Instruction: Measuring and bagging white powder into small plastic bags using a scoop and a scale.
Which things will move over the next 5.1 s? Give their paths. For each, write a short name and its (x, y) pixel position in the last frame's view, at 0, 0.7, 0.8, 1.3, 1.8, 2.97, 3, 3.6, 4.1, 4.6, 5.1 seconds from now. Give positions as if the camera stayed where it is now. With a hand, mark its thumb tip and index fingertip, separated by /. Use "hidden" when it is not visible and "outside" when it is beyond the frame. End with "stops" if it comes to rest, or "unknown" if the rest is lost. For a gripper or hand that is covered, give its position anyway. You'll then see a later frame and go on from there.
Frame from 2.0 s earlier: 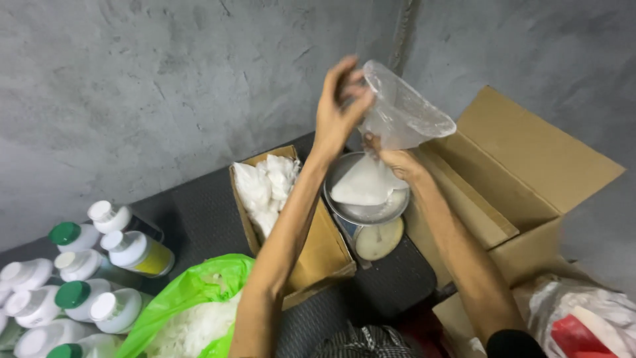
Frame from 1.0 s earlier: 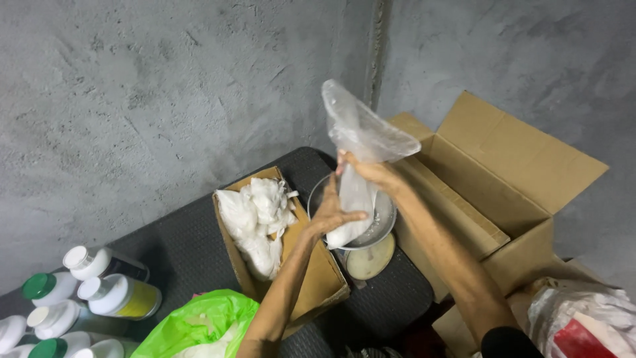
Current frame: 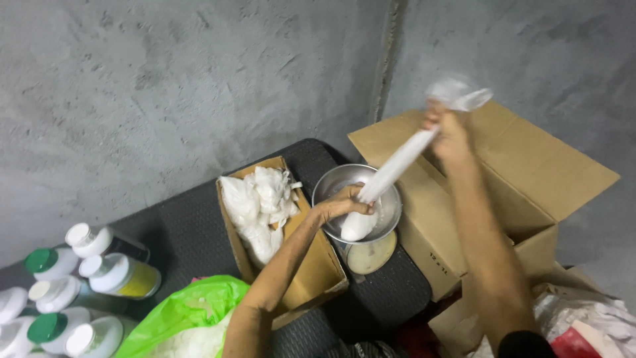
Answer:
knotted clear plastic bag of white powder: (376, 191) (359, 207) (359, 208) (363, 205) (361, 211) (348, 199) (348, 199) (346, 202) (349, 210) (353, 212) (310, 198)
left hand: (370, 211)/(374, 203) (365, 195)/(363, 189) (360, 194)/(359, 185) (353, 170)/(354, 163) (365, 193)/(367, 190) (340, 205)/(336, 199) (340, 205)/(336, 199) (337, 208)/(327, 194) (345, 212)/(347, 212) (353, 215)/(341, 201) (302, 205)/(293, 188)
right hand: (432, 101)/(430, 103) (376, 217)/(377, 186) (385, 208)/(387, 188) (380, 267)/(372, 269) (400, 179)/(390, 178) (350, 201)/(351, 196) (350, 200)/(352, 195) (356, 204)/(350, 197) (355, 204)/(353, 195) (354, 199)/(356, 196) (323, 181)/(312, 163)

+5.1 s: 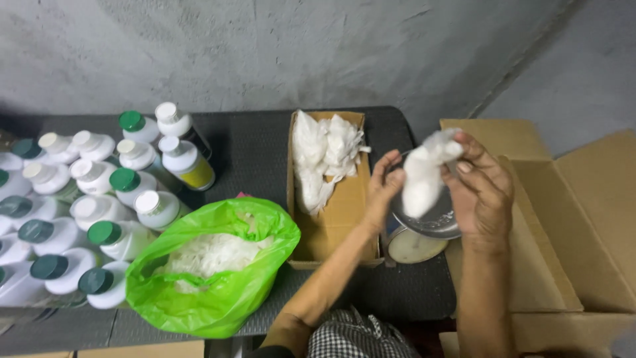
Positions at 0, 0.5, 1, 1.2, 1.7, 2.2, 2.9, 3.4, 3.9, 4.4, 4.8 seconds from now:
knotted clear plastic bag of white powder: (425, 174) (331, 198) (340, 209) (342, 205) (332, 184) stops
open clear plastic bag: hidden hidden hidden hidden hidden hidden hidden (226, 251) (224, 253) (216, 243) (228, 244)
left hand: (406, 176)/(396, 154) (327, 190)/(318, 177) (330, 193)/(324, 189) (326, 191)/(310, 183) (333, 206)/(337, 199) (356, 213)/(345, 194) (274, 265)/(276, 252) (268, 317)/(257, 288) (203, 271)/(197, 253) (168, 239)/(177, 236) (224, 252)/(239, 246)
right hand: (458, 164)/(457, 141) (333, 200)/(350, 165) (338, 221)/(366, 200) (346, 224)/(365, 206) (325, 218)/(318, 203) (372, 189)/(353, 183) (341, 248)/(336, 242) (230, 263)/(227, 252) (239, 229)/(242, 231) (258, 215)/(259, 217) (228, 272)/(241, 242)

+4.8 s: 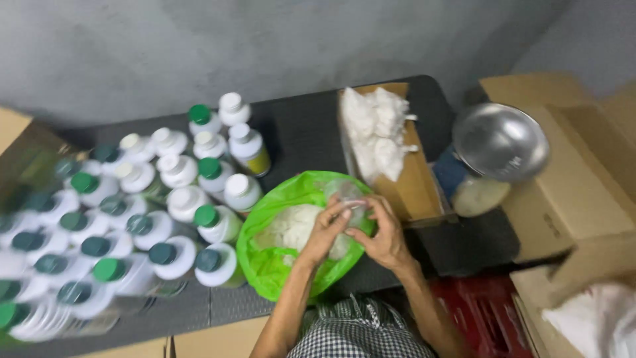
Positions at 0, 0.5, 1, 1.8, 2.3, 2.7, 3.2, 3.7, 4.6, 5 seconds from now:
open clear plastic bag: (348, 204) (484, 263) (562, 308) outside outside outside outside outside outside outside
left hand: (345, 212)/(354, 206) (449, 254)/(450, 238) (546, 274)/(541, 255) (618, 299)/(627, 289) outside outside outside outside outside outside
right hand: (353, 229)/(363, 199) (538, 280)/(522, 262) (586, 341)/(578, 349) outside outside outside outside outside outside outside

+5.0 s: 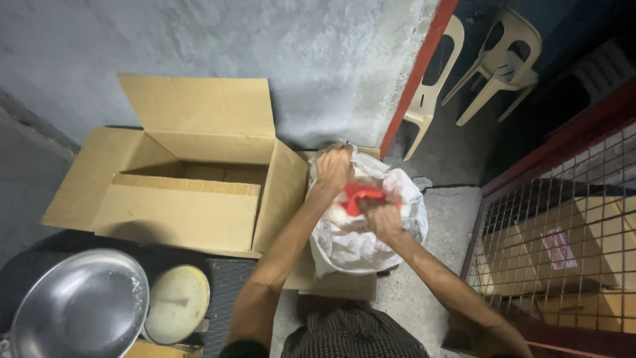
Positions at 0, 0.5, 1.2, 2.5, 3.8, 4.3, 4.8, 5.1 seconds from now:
open clear plastic bag: (336, 149) (342, 148) (344, 153) (333, 138) (397, 175) (358, 206) (201, 248) (80, 310)
red plastic scoop: (366, 197) (381, 197) (368, 203) (376, 206) (425, 210) (387, 212) (256, 238) (138, 273)
left hand: (349, 164)/(348, 156) (358, 162)/(361, 151) (368, 169)/(363, 162) (327, 149)/(336, 133) (379, 172)/(397, 152) (344, 227)/(350, 202) (215, 278)/(190, 264) (89, 337)/(56, 334)
right hand: (359, 225)/(366, 203) (391, 204)/(394, 210) (372, 209)/(377, 200) (383, 216)/(390, 208) (433, 221)/(440, 219) (392, 216)/(398, 218) (269, 235)/(276, 229) (154, 266)/(163, 253)

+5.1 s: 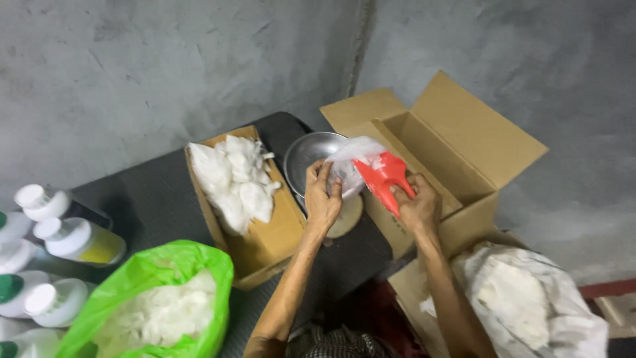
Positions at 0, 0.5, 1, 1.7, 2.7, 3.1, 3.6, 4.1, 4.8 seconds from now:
open clear plastic bag: (352, 164) (327, 165) (323, 159) (324, 156) (326, 160) (334, 150) (326, 164) (328, 157) (331, 159)
red plastic scoop: (386, 179) (355, 164) (355, 149) (358, 148) (351, 156) (361, 161) (358, 155) (369, 158) outside
left hand: (339, 179)/(331, 162) (315, 170)/(314, 154) (311, 167)/(311, 147) (314, 169)/(313, 146) (317, 166)/(320, 143) (323, 151)/(324, 126) (308, 162)/(312, 141) (312, 167)/(313, 143) (446, 236)/(453, 226)
right hand: (394, 185)/(404, 185) (363, 169)/(365, 152) (367, 155)/(360, 149) (371, 154)/(358, 146) (370, 163)/(360, 152) (375, 170)/(375, 166) (375, 166)/(374, 154) (387, 173)/(392, 157) outside

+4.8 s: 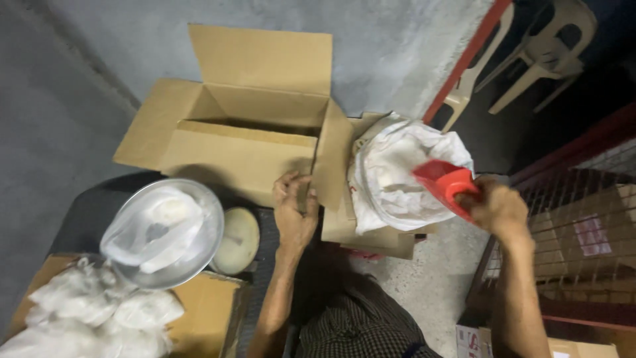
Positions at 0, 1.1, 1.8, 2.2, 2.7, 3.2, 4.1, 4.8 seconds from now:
red plastic scoop: (449, 186) (412, 167) (394, 169) (384, 171) (432, 182) (396, 169) (412, 178) (417, 160)
left hand: (311, 192)/(308, 179) (379, 159)/(369, 147) (376, 154)/(368, 141) (373, 155)/(366, 141) (377, 151)/(370, 140) (378, 154)/(373, 140) (367, 152)/(361, 141) (367, 161)/(366, 144)
right hand: (457, 197)/(476, 184) (403, 193)/(422, 167) (411, 178)/(405, 167) (393, 178)/(389, 163) (438, 185)/(440, 175) (405, 176)/(406, 166) (425, 189)/(430, 181) (426, 173)/(434, 165)

